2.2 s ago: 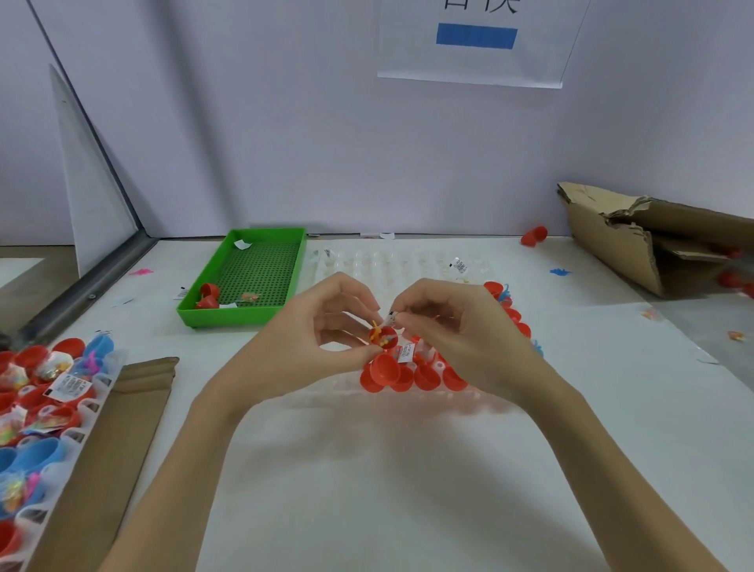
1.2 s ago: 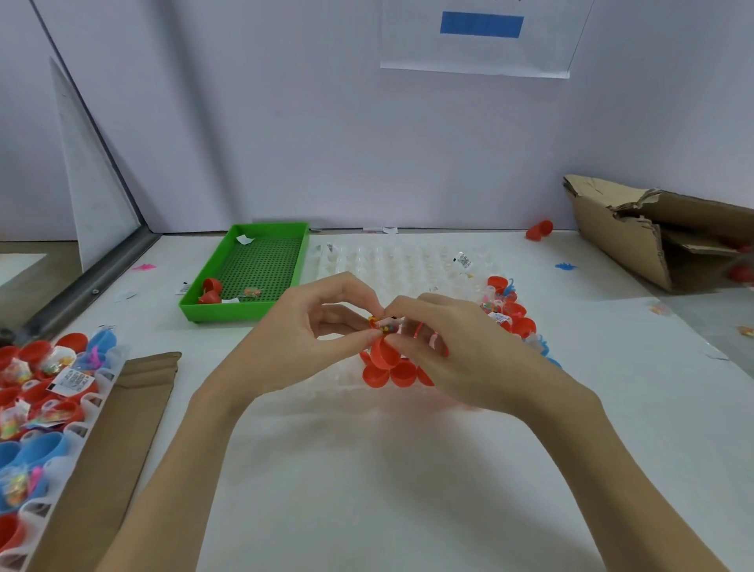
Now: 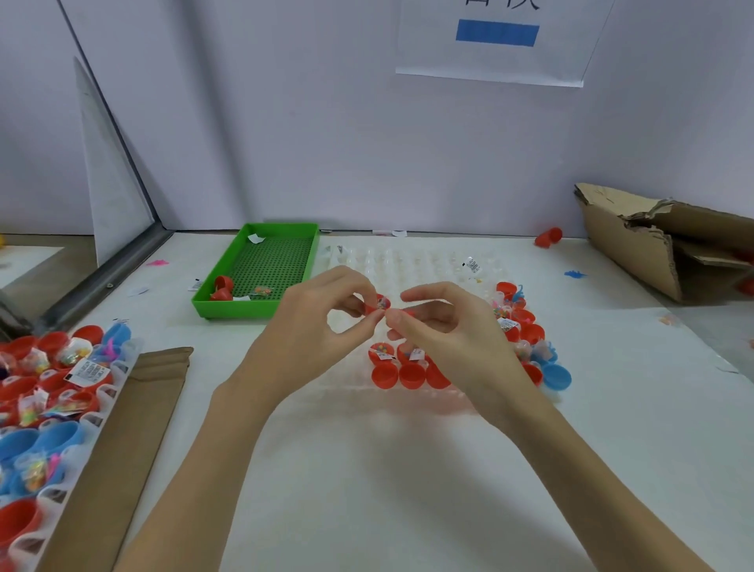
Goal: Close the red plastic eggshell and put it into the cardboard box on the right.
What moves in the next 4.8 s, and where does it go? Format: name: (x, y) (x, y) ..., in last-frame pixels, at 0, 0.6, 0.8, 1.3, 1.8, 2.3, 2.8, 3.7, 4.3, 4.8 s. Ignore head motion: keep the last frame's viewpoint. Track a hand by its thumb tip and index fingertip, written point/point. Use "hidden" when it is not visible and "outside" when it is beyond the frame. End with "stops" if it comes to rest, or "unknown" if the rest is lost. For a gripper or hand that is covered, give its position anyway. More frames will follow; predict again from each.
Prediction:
red plastic eggshell: (379, 305) (400, 304) (403, 301) (403, 297) (395, 293) (398, 302) (407, 292) (401, 300) (404, 292) (400, 285)
left hand: (379, 312)/(374, 308) (394, 313)/(401, 304) (395, 311)/(404, 291) (398, 306)/(401, 300) (392, 296)/(394, 267) (393, 303)/(407, 299) (407, 307)/(410, 277) (409, 310)/(404, 288) (407, 306)/(409, 271) (407, 301)/(417, 265)
right hand: (391, 309)/(402, 296) (421, 289)/(408, 281) (425, 284)/(403, 293) (424, 283)/(410, 279) (414, 284)/(408, 282) (412, 290)/(406, 291) (423, 280)/(414, 281) (421, 278)/(408, 285) (422, 279)/(413, 277) (410, 294)/(382, 279)

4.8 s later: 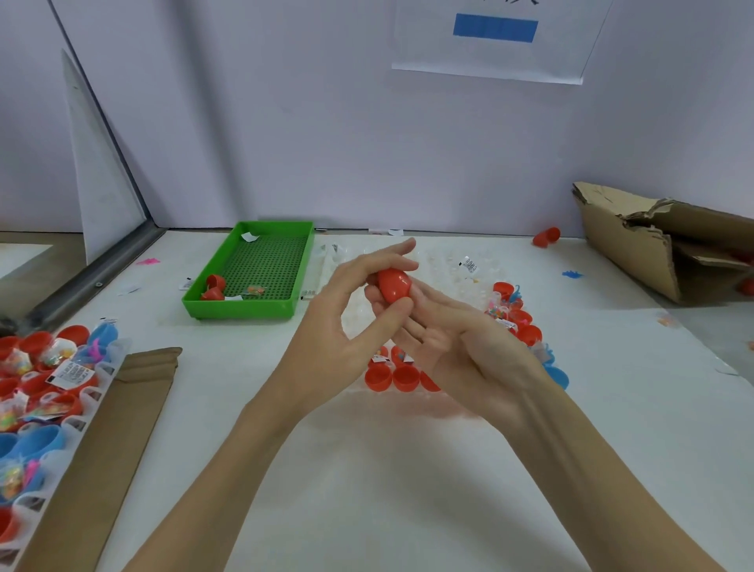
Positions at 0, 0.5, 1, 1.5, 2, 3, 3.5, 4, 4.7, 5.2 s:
red plastic eggshell: (378, 370) (378, 370) (378, 370) (378, 370) (378, 370) (378, 370) (365, 370) (372, 345) (379, 292) (392, 293)
left hand: (401, 301)/(411, 264) (403, 296)/(402, 265) (400, 295)/(403, 261) (404, 302)/(402, 266) (405, 309)/(410, 261) (365, 312)/(368, 317) (364, 348)/(382, 341) (369, 327)/(380, 335) (386, 304)/(376, 287) (386, 305)/(375, 296)
right hand: (404, 294)/(375, 279) (408, 282)/(371, 279) (406, 282)/(374, 277) (408, 282)/(372, 285) (403, 285)/(394, 275) (435, 269)/(421, 268) (364, 412)/(371, 370) (387, 334)/(389, 331) (403, 292)/(405, 284) (419, 280)/(417, 262)

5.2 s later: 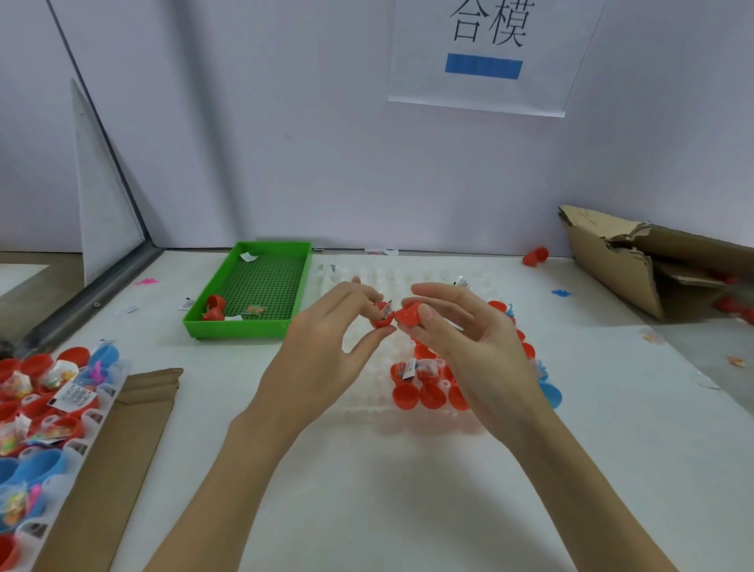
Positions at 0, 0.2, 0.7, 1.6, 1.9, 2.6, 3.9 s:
left hand: (387, 325)/(376, 317) (384, 329)/(379, 319) (398, 332)/(402, 311) (398, 321)/(402, 301) (391, 321)/(398, 316) (392, 324)/(391, 312) (406, 328)/(405, 282)
right hand: (419, 302)/(417, 285) (415, 306)/(412, 288) (421, 300)/(413, 289) (421, 298)/(416, 289) (418, 298)/(410, 293) (414, 302)/(408, 296) (419, 309)/(398, 304)

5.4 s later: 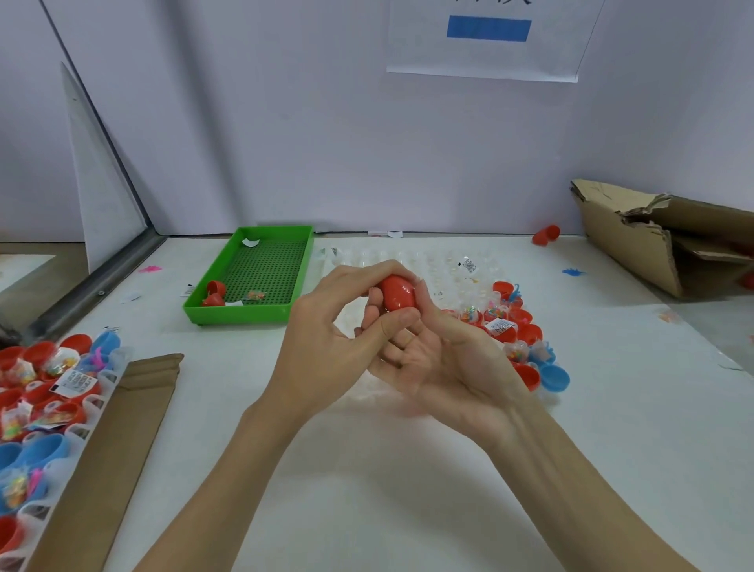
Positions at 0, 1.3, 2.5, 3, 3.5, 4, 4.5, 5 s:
red plastic eggshell: (397, 294) (398, 288) (397, 296) (394, 303) (398, 293) (413, 282) (612, 144) hidden
left hand: (409, 314)/(410, 278) (412, 313)/(408, 262) (399, 309)/(401, 251) (402, 316)/(403, 276) (401, 304)/(405, 282) (398, 296)/(392, 236) (356, 283)/(372, 268) (438, 424)/(408, 349)
right hand: (407, 291)/(372, 299) (419, 287)/(407, 283) (409, 292)/(382, 299) (406, 297)/(375, 306) (409, 286)/(372, 301) (436, 272)/(397, 283) (596, 163)/(565, 158) (431, 289)/(416, 292)

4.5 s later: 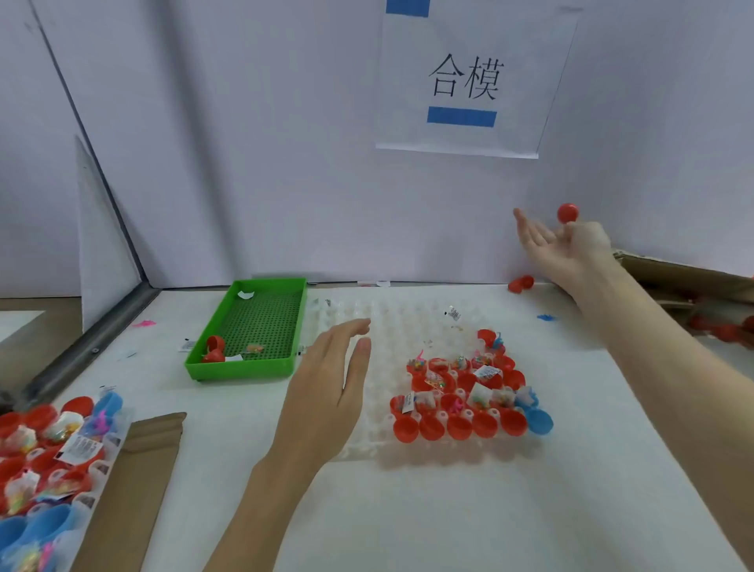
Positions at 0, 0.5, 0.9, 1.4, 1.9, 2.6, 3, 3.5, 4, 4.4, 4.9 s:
red plastic eggshell: (404, 419) (404, 419) (404, 418) (397, 405) (397, 368) (391, 373) (397, 377) (398, 356) (403, 356) (399, 358) (393, 349)
left hand: (360, 341)/(371, 324) (439, 472)/(408, 400) (431, 440)/(405, 390) (415, 421)/(399, 391) (406, 385)/(395, 351) (400, 381)/(401, 370) (409, 391)/(400, 360) (404, 366)/(388, 339) (401, 361)/(403, 328) (403, 363)/(394, 326) (393, 350)/(395, 306)
right hand: (557, 228)/(531, 223) (424, 341)/(411, 345) (412, 371)/(398, 372) (435, 355)/(418, 362) (433, 334)/(414, 327) (420, 351)/(402, 344) (415, 344)/(403, 344) (412, 337)/(410, 327) (409, 340)/(411, 327) (412, 340)/(405, 330) (405, 347)/(397, 335)

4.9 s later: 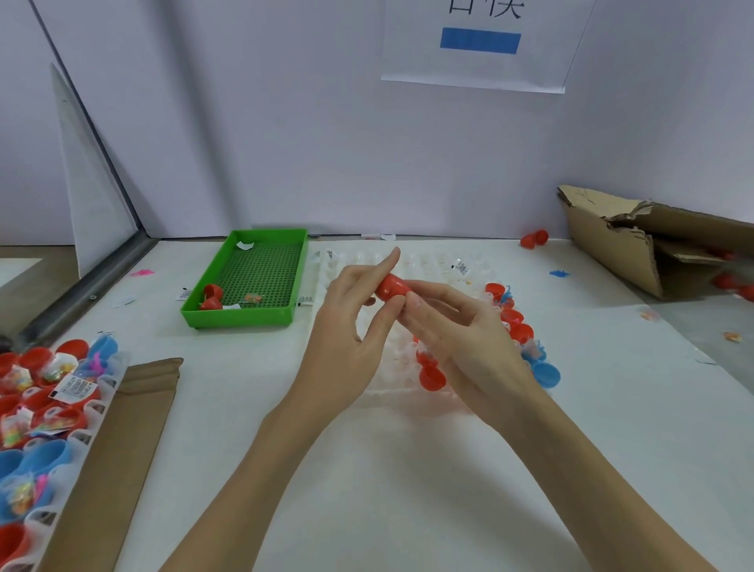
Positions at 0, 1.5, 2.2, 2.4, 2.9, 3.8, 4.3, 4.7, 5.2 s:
red plastic eggshell: (392, 289) (403, 294) (402, 301) (399, 306) (402, 309) (401, 303) (396, 299) (399, 298) (402, 303)
left hand: (395, 297)/(397, 251) (407, 308)/(420, 278) (427, 315)/(410, 286) (423, 315)/(397, 289) (420, 317)/(392, 288) (413, 317)/(407, 276) (413, 313)/(413, 276) (412, 305)/(413, 275) (390, 292)/(410, 278)
right hand: (407, 294)/(399, 281) (413, 289)/(377, 290) (401, 308)/(380, 302) (397, 307)/(367, 312) (392, 309)/(367, 310) (408, 297)/(373, 300) (404, 295)/(370, 297) (412, 291)/(374, 296) (416, 290)/(401, 287)

